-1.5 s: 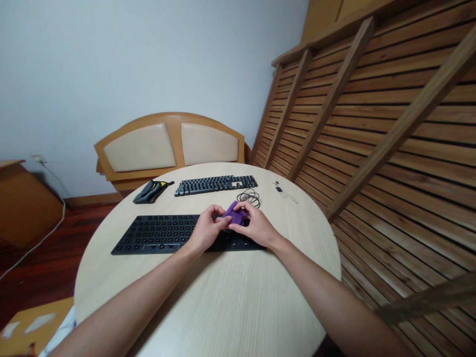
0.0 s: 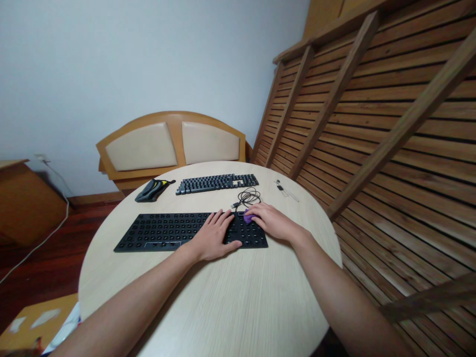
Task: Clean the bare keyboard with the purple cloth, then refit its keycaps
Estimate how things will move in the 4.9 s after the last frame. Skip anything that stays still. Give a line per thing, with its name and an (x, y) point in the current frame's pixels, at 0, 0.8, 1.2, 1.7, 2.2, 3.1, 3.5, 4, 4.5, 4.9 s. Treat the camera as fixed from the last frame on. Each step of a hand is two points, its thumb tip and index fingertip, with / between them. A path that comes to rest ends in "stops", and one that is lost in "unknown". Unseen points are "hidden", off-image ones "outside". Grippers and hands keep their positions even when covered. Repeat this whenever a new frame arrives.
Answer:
purple cloth: (249, 218) (255, 223) (255, 221) (263, 226) (250, 233) (255, 239) (273, 233) (243, 218) (242, 220) (245, 215)
black keyboard without keycaps: (193, 231) (193, 231) (193, 231) (193, 231) (193, 231) (193, 231) (194, 231) (201, 236) (207, 237) (208, 237)
right hand: (252, 217)/(244, 219) (258, 224)/(249, 226) (258, 222)/(248, 222) (267, 230)/(259, 229) (253, 237)/(243, 237) (260, 244)/(250, 245) (277, 239)/(268, 238) (244, 218)/(236, 216) (244, 218)/(238, 221) (247, 214)/(242, 217)

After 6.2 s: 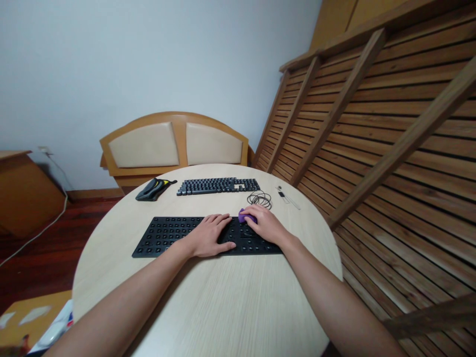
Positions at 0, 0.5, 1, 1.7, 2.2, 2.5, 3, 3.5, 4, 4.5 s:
purple cloth: (245, 217) (248, 218) (252, 218) (256, 219) (256, 220) (244, 221) (250, 218) (246, 219) (243, 219) (259, 218)
right hand: (246, 218)/(239, 217) (250, 217)/(244, 219) (252, 218)/(246, 219) (259, 218)/(253, 221) (255, 220)/(250, 222) (243, 221)/(238, 220) (248, 217)/(245, 219) (248, 217)/(245, 220) (241, 218)/(238, 218) (257, 218)/(253, 218)

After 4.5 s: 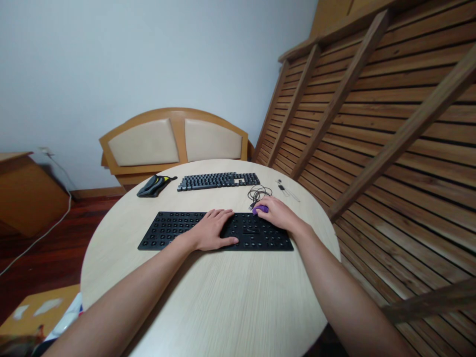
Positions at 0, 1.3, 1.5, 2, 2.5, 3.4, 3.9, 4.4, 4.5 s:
purple cloth: (260, 210) (248, 212) (253, 212) (262, 215) (259, 217) (260, 217) (248, 216) stops
right hand: (257, 211)/(254, 211) (250, 216)/(245, 217) (255, 217)/(249, 217) (265, 221)/(260, 221) (261, 222)/(256, 222) (261, 222)/(255, 222) (248, 222)/(241, 222) (250, 222)/(243, 223) (252, 222)/(244, 223)

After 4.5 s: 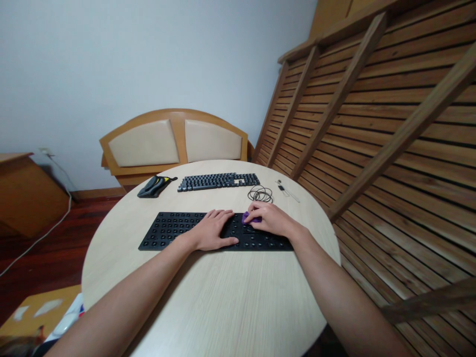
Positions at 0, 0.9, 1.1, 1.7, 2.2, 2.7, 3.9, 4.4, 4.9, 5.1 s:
purple cloth: (249, 217) (263, 211) (246, 211) (262, 212) (255, 211) (258, 216) (254, 210) stops
right hand: (252, 223)/(244, 224) (262, 214)/(256, 213) (247, 215)/(241, 214) (262, 216)/(254, 215) (255, 215)/(250, 215) (259, 221)/(252, 222) (253, 212)/(250, 211) stops

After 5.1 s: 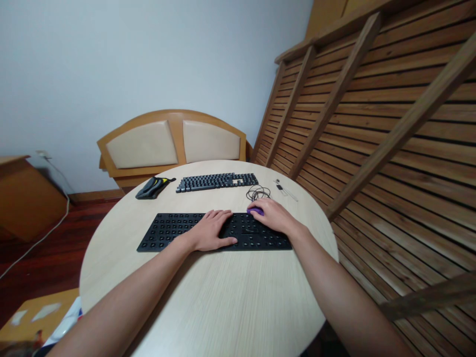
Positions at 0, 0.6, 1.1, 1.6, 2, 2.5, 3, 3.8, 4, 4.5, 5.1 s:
right hand: (252, 212)/(247, 210) (253, 213)/(248, 209) (252, 213)/(249, 212) (253, 217)/(250, 215) (254, 220)/(250, 219) (257, 226)/(250, 224) (255, 216)/(249, 216) (246, 211)/(244, 212) (246, 211)/(244, 213) (246, 215)/(244, 214) (245, 216)/(244, 214)

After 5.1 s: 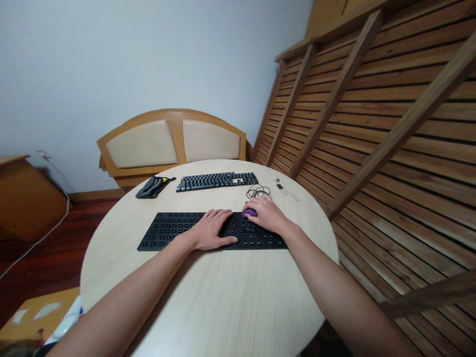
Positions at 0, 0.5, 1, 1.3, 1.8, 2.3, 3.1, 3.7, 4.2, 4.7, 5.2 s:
purple cloth: (249, 211) (246, 207) (250, 202) (250, 210) (245, 208) (247, 200) (246, 207) (251, 208) (251, 218) (250, 214) (248, 214)

